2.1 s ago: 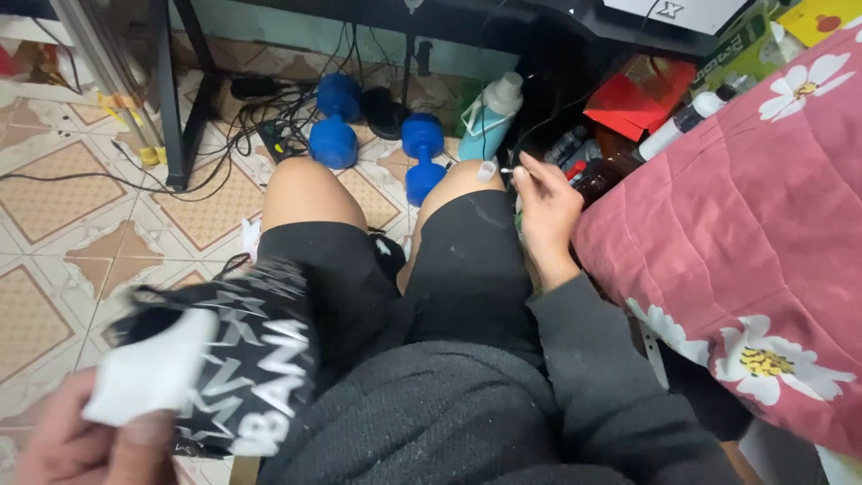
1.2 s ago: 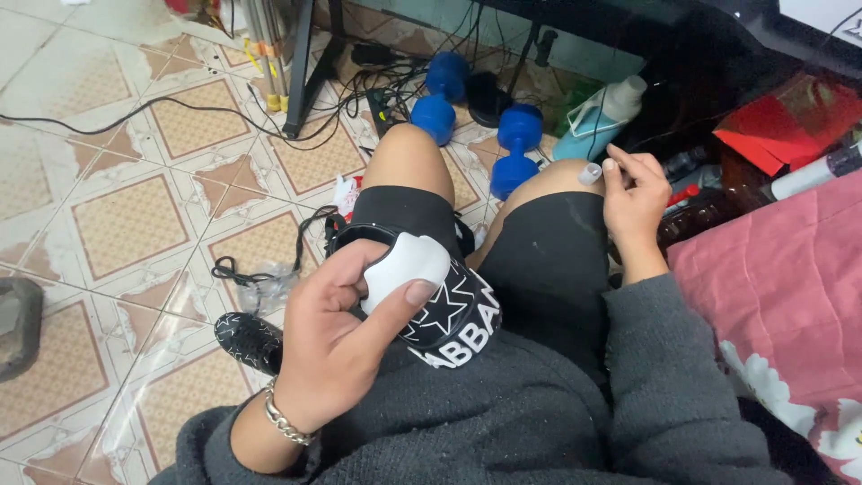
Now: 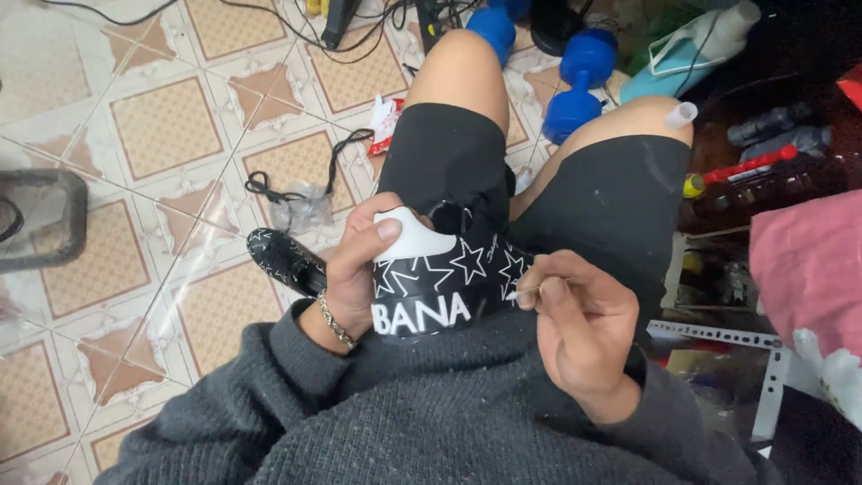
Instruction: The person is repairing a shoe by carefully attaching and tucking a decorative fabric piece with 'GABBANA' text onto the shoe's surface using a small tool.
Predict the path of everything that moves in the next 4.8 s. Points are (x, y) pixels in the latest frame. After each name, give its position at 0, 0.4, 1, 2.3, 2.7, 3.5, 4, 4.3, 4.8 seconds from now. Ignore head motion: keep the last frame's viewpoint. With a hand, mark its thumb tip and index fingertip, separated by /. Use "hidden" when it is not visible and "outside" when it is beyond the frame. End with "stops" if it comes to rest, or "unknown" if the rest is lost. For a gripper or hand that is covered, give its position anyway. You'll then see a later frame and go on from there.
black star-patterned sneaker: (451, 273) (455, 271) (458, 293) (466, 303) stops
cotton swab: (521, 292) (526, 292) (539, 336) (514, 317) (511, 335) (510, 348) stops
left hand: (392, 231)/(402, 234) (404, 237)/(415, 235) (412, 265)/(401, 279) (413, 296)/(396, 314) (415, 298)/(399, 315) (418, 299)/(402, 314) stops
right hand: (549, 291)/(545, 265) (553, 313)/(549, 291) (546, 343)/(557, 335) (519, 325)/(523, 318) (525, 340)/(524, 333) (525, 350)/(522, 345) (524, 349)/(521, 347) (523, 351)/(519, 348) (519, 353)/(515, 349)

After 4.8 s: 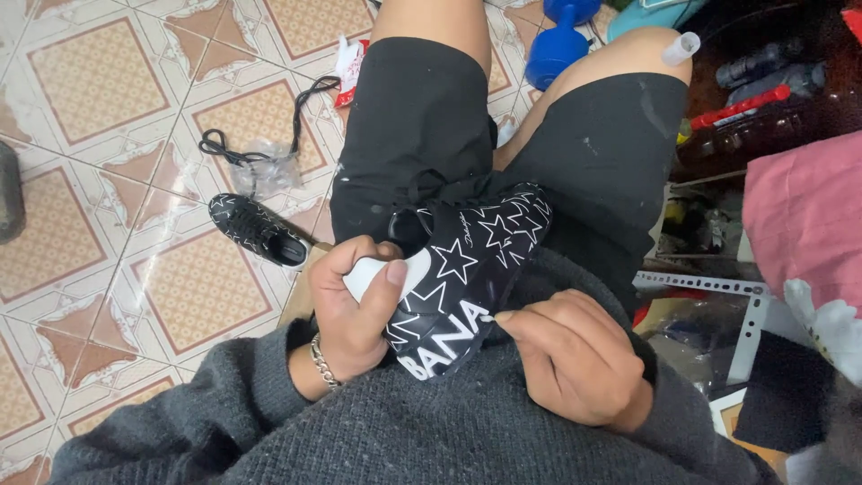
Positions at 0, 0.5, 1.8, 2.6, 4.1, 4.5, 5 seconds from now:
cotton swab: (494, 318) (491, 324) (496, 331) (495, 334) (492, 338) stops
left hand: (398, 273)/(385, 283) (400, 275)/(383, 287) (401, 273)/(386, 286) (401, 274)/(388, 285) (405, 272)/(397, 274) stops
right hand: (510, 323)/(505, 319) (511, 334)/(504, 326) (511, 339)/(507, 334) (511, 342)/(506, 336) (516, 361)/(501, 339) (508, 367)/(499, 342) (510, 373)/(500, 345)

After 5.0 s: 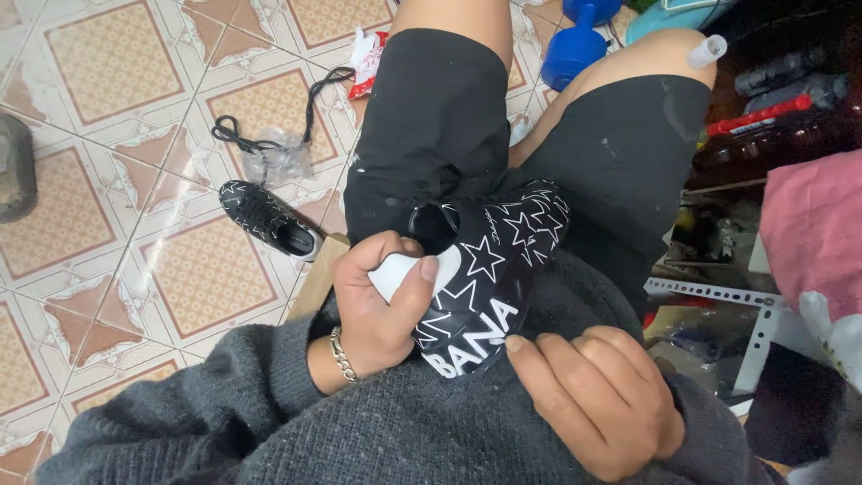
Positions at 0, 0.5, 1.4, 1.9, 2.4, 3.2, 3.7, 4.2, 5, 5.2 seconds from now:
cotton swab: (502, 341) (499, 343) (500, 347) (502, 352) (514, 340) (502, 347) (507, 350) (509, 350) (523, 336) (522, 336)
left hand: (429, 268)/(419, 266) (434, 269)/(420, 278) (438, 273)/(418, 286) (438, 271)/(422, 282) (434, 267)/(420, 280) (438, 268)/(420, 281) (440, 273)/(427, 283) (438, 272)/(423, 283) (435, 270)/(417, 282) (434, 268)/(420, 275)
right hand: (525, 374)/(516, 345) (516, 371)/(508, 347) (517, 369)/(508, 352) (529, 378)/(517, 359) (540, 358)/(525, 346) (529, 374)/(517, 354) (530, 375)/(517, 352) (536, 368)/(523, 353) (553, 345)/(535, 338) (551, 347)/(537, 339)

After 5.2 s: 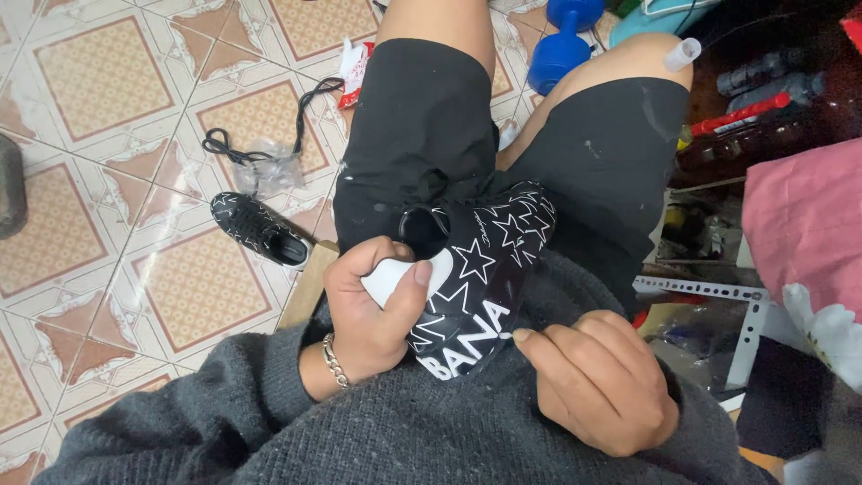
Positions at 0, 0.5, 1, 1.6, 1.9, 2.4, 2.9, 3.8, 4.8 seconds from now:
black star-patterned sneaker: (467, 273) (467, 274) (468, 274) (468, 274) (469, 274) (468, 272) (486, 262) (565, 187) (496, 204)
cotton swab: (510, 335) (512, 334) (520, 337) (511, 334) (509, 337) (505, 338) (585, 317) (653, 238) (620, 251)
left hand: (423, 272)/(410, 279) (424, 275)/(405, 288) (423, 273)/(405, 286) (424, 272)/(406, 286) (425, 273)/(405, 287) (424, 272)/(406, 285) (452, 234)/(430, 263) (510, 226)/(506, 166) (448, 181)/(468, 135)
right hand: (539, 346)/(524, 339) (540, 342)/(523, 334) (523, 327)/(530, 328) (520, 330)/(521, 328) (524, 331)/(523, 330) (534, 343)/(520, 339) (586, 303)/(594, 314) (645, 250)/(650, 236) (654, 252)/(662, 219)

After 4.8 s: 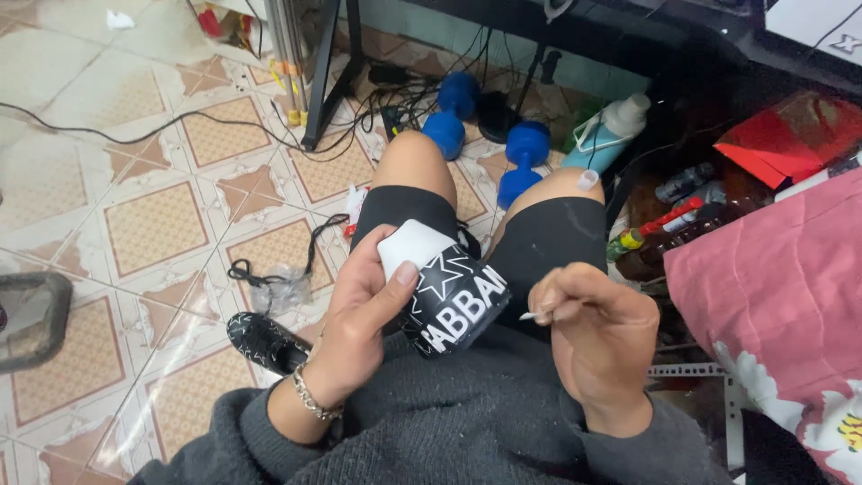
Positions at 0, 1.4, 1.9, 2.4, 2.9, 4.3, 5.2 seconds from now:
cotton swab: (536, 314) (512, 317) (511, 321) (510, 325) (512, 326) (517, 329) (522, 317)
left hand: (410, 270)/(425, 239) (425, 271)/(433, 238) (425, 272)/(433, 240) (428, 271)/(436, 241) (428, 272)/(436, 243) (427, 276)/(437, 247) (420, 276)/(431, 247)
right hand: (559, 314)/(560, 289) (518, 305)/(528, 295) (517, 306)/(530, 300) (516, 309)/(530, 303) (520, 310)/(533, 307) (527, 308)/(537, 308) (546, 311)/(540, 285)

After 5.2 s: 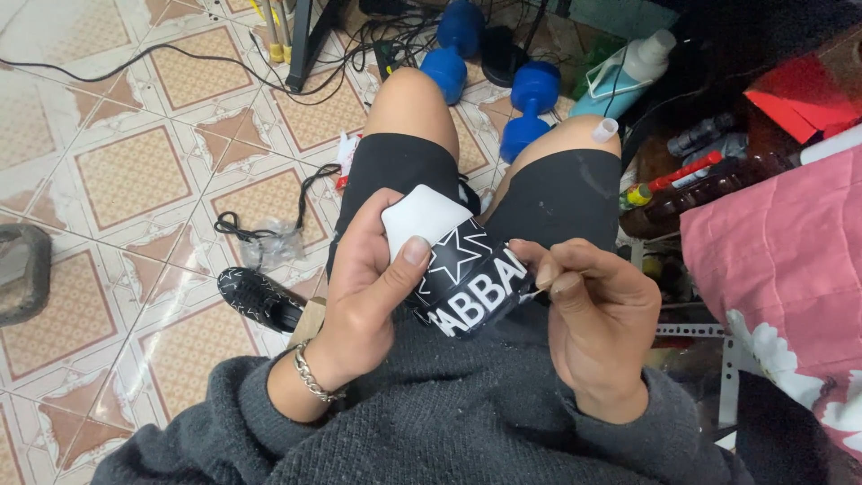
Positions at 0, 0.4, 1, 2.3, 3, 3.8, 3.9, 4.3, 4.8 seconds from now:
black star-patterned sneaker: (455, 264) (454, 264) (457, 265) (461, 277) stops
cotton swab: (536, 292) (532, 292) (529, 293) (524, 328) (528, 332) (541, 302) (540, 300) (538, 307) (537, 312)
left hand: (423, 247)/(435, 214) (424, 248)/(434, 215) (425, 249)/(435, 218) (423, 269)/(425, 228) (423, 272)/(424, 232) (416, 270)/(415, 222) stops
right hand: (564, 286)/(557, 256) (556, 284)/(554, 256) (551, 283)/(546, 266) (517, 341)/(530, 349) (524, 338)/(535, 346) (567, 295)/(563, 286) (564, 295)/(563, 285) (562, 299)/(562, 291) (566, 299)/(559, 293)

